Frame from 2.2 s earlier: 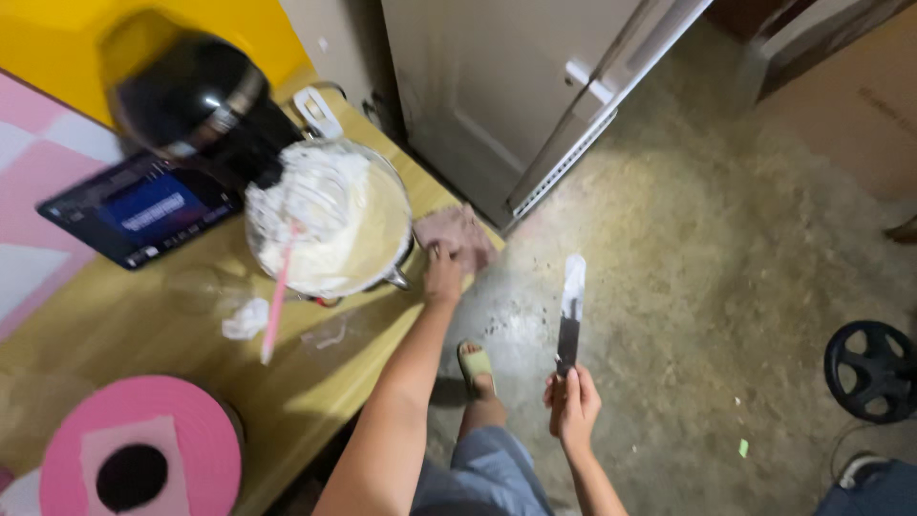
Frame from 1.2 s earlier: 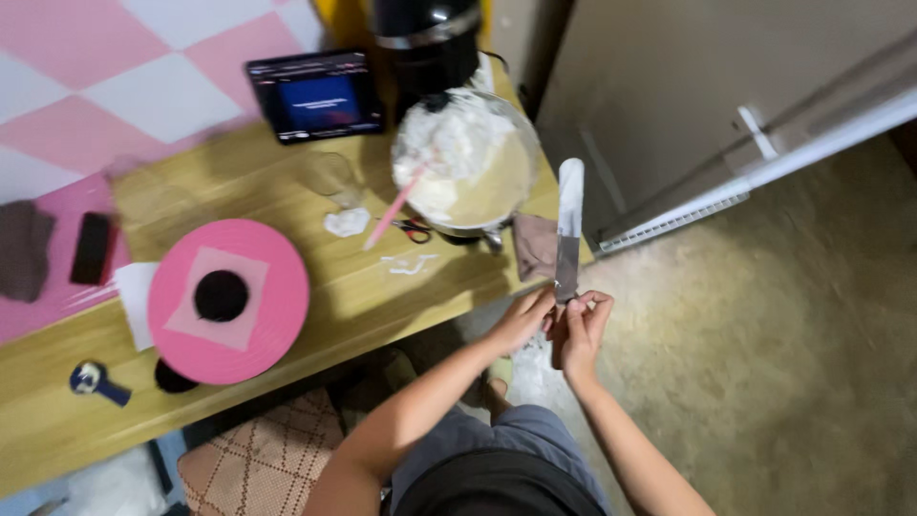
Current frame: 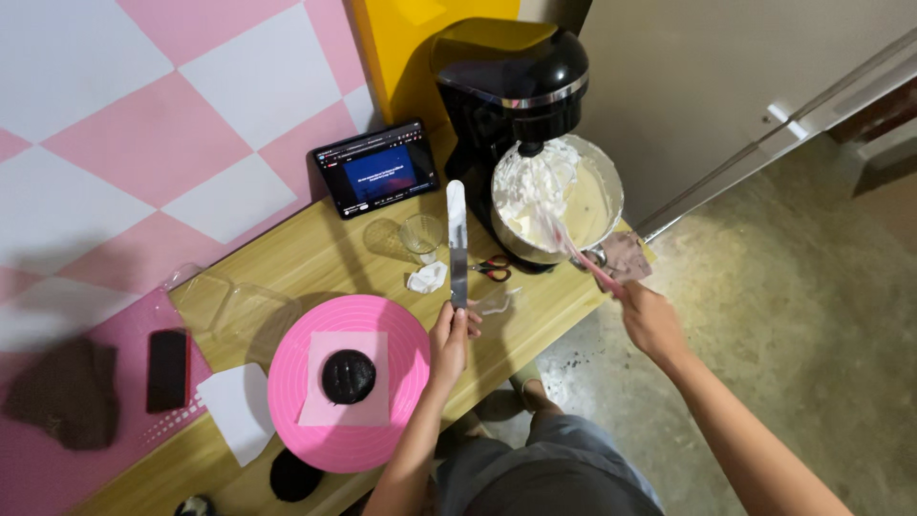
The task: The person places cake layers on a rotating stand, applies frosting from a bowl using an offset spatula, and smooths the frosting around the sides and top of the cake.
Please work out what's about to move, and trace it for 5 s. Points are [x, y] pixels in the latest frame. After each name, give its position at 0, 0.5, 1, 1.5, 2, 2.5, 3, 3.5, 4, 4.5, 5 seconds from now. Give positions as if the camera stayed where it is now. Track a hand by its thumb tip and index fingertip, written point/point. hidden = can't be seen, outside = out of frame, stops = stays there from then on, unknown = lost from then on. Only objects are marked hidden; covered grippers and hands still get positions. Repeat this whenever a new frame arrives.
metal icing spatula: [458, 265] [467, 247] [463, 251] [466, 256] [459, 259] [464, 260] [460, 257] [462, 256] [464, 255] [478, 245] [477, 249]
pink rubber spatula: [590, 267] [611, 266] [625, 221] [565, 181] [614, 180] [565, 192] [564, 182] [590, 178] [619, 193] [609, 206] [589, 210]
left hand: [460, 311]/[473, 305] [470, 289]/[481, 286] [468, 294]/[478, 289] [469, 291]/[480, 287] [465, 293]/[475, 290] [470, 296]/[480, 292] [466, 293]/[477, 290] [468, 293]/[478, 289] [471, 290]/[481, 287] [483, 282]/[492, 280] [484, 285]/[493, 282]
right hand: [627, 298]/[622, 298] [656, 288]/[657, 286] [654, 235]/[643, 239] [590, 192]/[592, 192] [642, 176]/[647, 187] [600, 206]/[609, 197] [595, 218]/[588, 206] [616, 180]/[615, 179] [657, 188]/[677, 210] [632, 208]/[637, 210] [620, 214]/[631, 211]

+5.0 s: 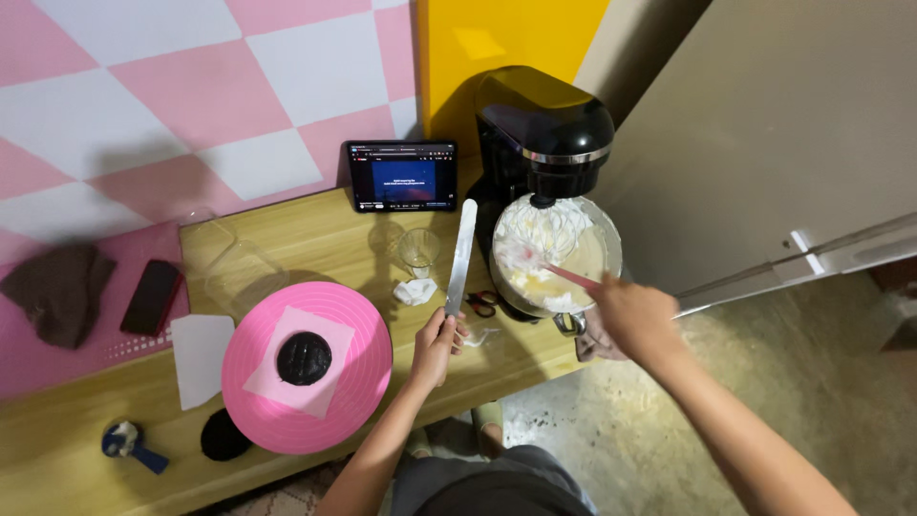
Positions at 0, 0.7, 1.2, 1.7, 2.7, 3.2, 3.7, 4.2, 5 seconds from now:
metal icing spatula: [457, 280] [457, 279] [469, 276] [455, 285] [670, 296] [580, 307] [575, 325] [393, 341] [348, 347]
pink rubber spatula: [570, 277] [570, 272] [628, 284] [619, 259] [638, 255] stops
left hand: [452, 316]/[463, 315] [454, 317]/[464, 316] [458, 316]/[469, 317] [443, 320]/[456, 322] [519, 329]/[501, 287] [521, 325]/[503, 283] [507, 324]/[495, 285] [300, 402]/[267, 401] [322, 398]/[263, 373]
right hand: [596, 290]/[609, 290] [599, 291]/[599, 290] [659, 288]/[665, 293] [640, 248]/[651, 248] [700, 290]/[704, 297] [602, 318]/[607, 319] [600, 340]/[599, 353] [429, 347]/[411, 337] [379, 345]/[348, 343]

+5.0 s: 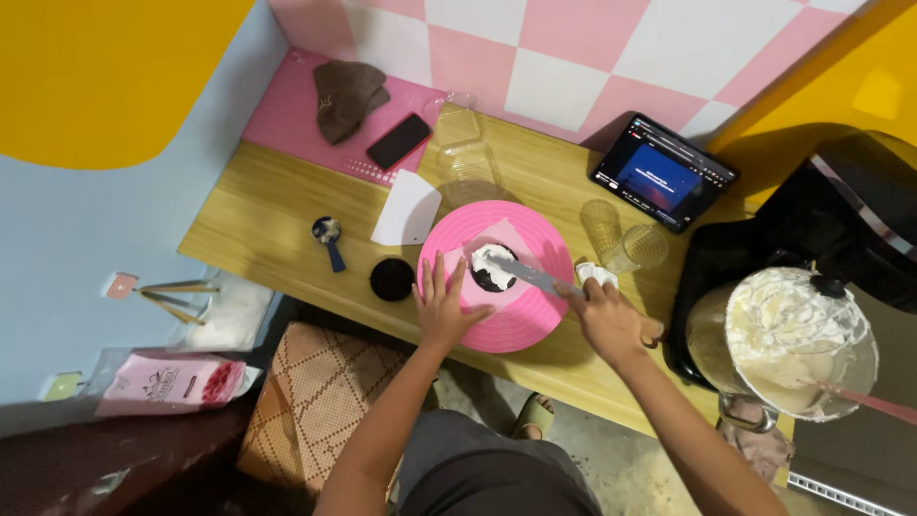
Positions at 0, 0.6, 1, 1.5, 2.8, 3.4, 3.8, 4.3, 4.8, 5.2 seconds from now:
metal icing spatula: [556, 287] [812, 370] [766, 374] [760, 376] [547, 288] [545, 305] [543, 311] stops
left hand: [494, 310]/[460, 258] [475, 297]/[450, 266] [456, 286]/[449, 274] [466, 287]/[452, 268] [474, 309]/[445, 247] [452, 308]/[439, 272] [455, 345]/[458, 320] [451, 337]/[456, 314] [449, 332]/[450, 310] [460, 345]/[463, 322]
right hand: [584, 303]/[559, 283] [846, 404]/[843, 394] [791, 404]/[788, 402] [772, 400]/[758, 409] [570, 316]/[551, 297] [567, 342]/[554, 317] [562, 345]/[550, 318] stops

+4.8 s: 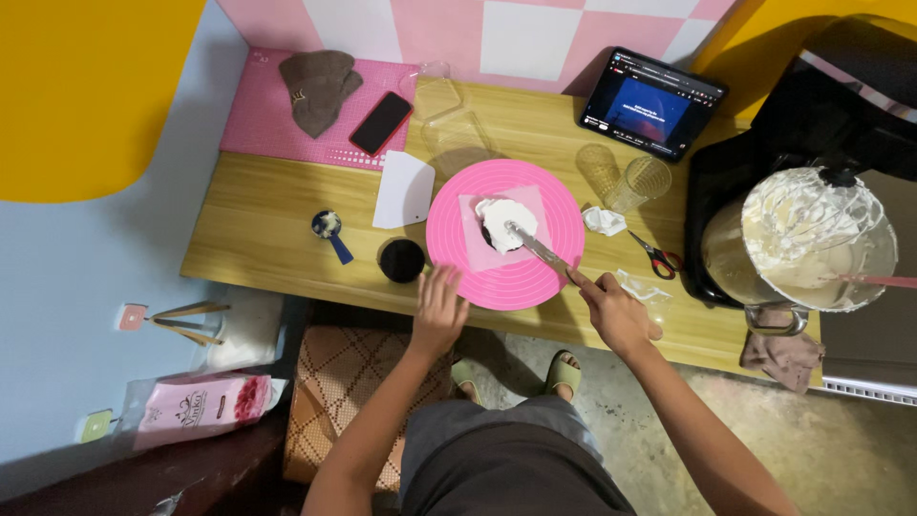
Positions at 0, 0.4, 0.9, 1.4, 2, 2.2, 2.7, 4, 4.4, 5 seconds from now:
metal icing spatula: [562, 267] [564, 265] [560, 266] [544, 268] [572, 242] [591, 237] [582, 245] [589, 245] [593, 247] [580, 242]
round chocolate cake layer: [401, 259] [401, 259] [401, 259] [401, 259] [401, 259] [401, 259] [402, 261] [509, 226] stops
left hand: [470, 299]/[467, 276] [483, 310]/[482, 286] [464, 287]/[455, 259] [459, 272]/[448, 241] [456, 277]/[448, 244] [380, 266]/[372, 242] [401, 294]/[411, 248] [499, 257]/[520, 206] [505, 256]/[514, 195] [492, 243]/[495, 220]
right hand: [585, 297]/[569, 272] [585, 296]/[571, 272] [581, 294]/[567, 270] [573, 297]/[560, 276] [606, 269]/[585, 247] [604, 270]/[601, 244] [590, 279]/[593, 256] [597, 280]/[597, 257] [603, 283]/[602, 259] [591, 276]/[589, 253]

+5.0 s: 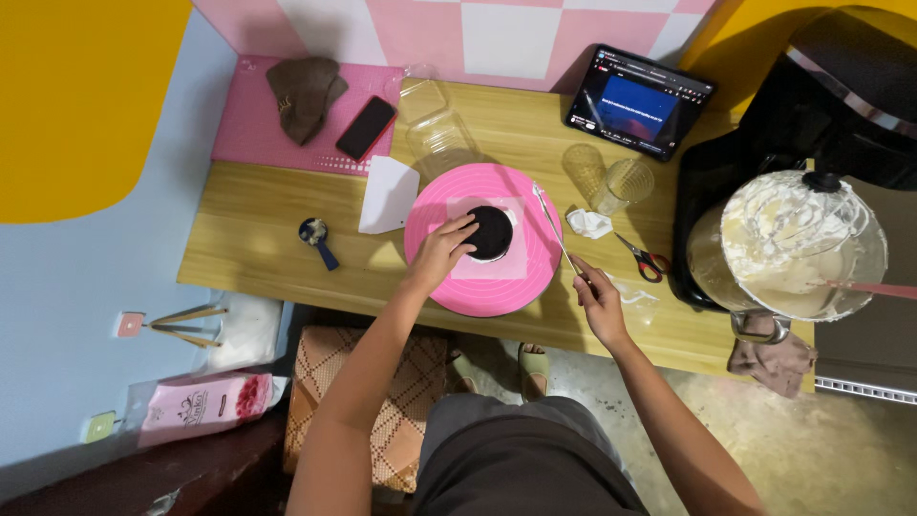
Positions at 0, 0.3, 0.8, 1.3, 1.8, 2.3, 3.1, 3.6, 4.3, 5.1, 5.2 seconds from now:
metal icing spatula: [562, 245] [554, 244] [550, 245] [551, 248] [569, 252] [844, 312] [774, 286] [691, 279] [513, 246] [536, 249] [539, 252]
left hand: [473, 248]/[476, 225] [476, 246]/[478, 221] [473, 250]/[466, 214] [479, 248]/[473, 209] [471, 236]/[464, 201] [601, 267]/[593, 264] [609, 259]/[643, 240] [464, 217]/[466, 204] [423, 277]/[414, 254] [447, 314]/[447, 290] [444, 311]/[443, 286]
right hand: [574, 279]/[572, 256] [567, 279]/[564, 255] [564, 280]/[560, 256] [567, 281]/[561, 257] [589, 286]/[579, 271] [871, 331]/[875, 331] [789, 290]/[782, 293] [719, 311]/[705, 299] [543, 267]/[524, 249] [572, 280]/[555, 258] [573, 285]/[556, 262]

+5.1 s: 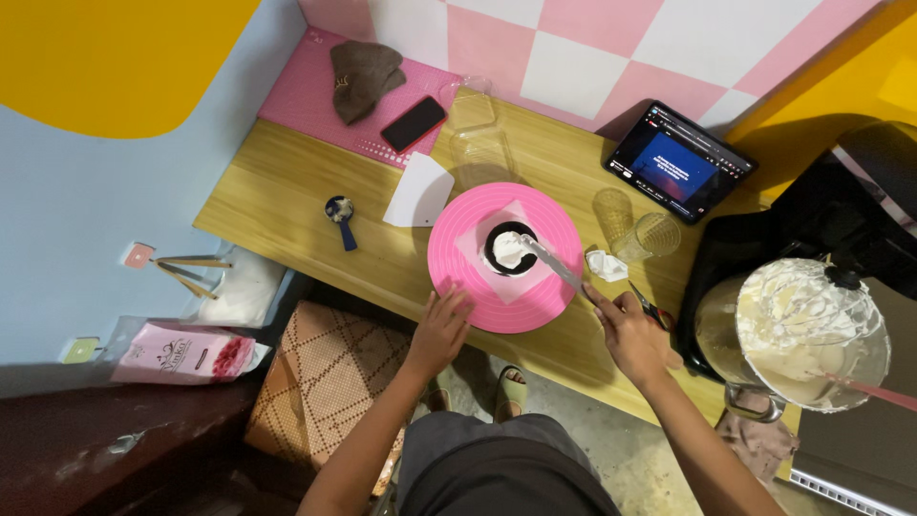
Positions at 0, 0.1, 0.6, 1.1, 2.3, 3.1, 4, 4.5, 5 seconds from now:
metal icing spatula: [570, 278] [572, 281] [762, 284] [843, 383] [797, 375] [580, 272] [559, 279] [563, 289] [581, 294]
left hand: [467, 324]/[472, 300] [465, 320]/[469, 295] [458, 310]/[459, 290] [424, 278]/[421, 275] [409, 273]/[400, 258] [443, 292]/[444, 269] [446, 288]/[445, 269] [453, 312]/[452, 284] [471, 331]/[474, 311]
right hand: [599, 314]/[587, 290] [600, 320]/[587, 294] [790, 321]/[784, 318] [871, 404]/[863, 420] [813, 390]/[807, 395] [606, 305]/[593, 281] [587, 306]/[571, 281] [584, 317]/[572, 294] [605, 329]/[592, 303]

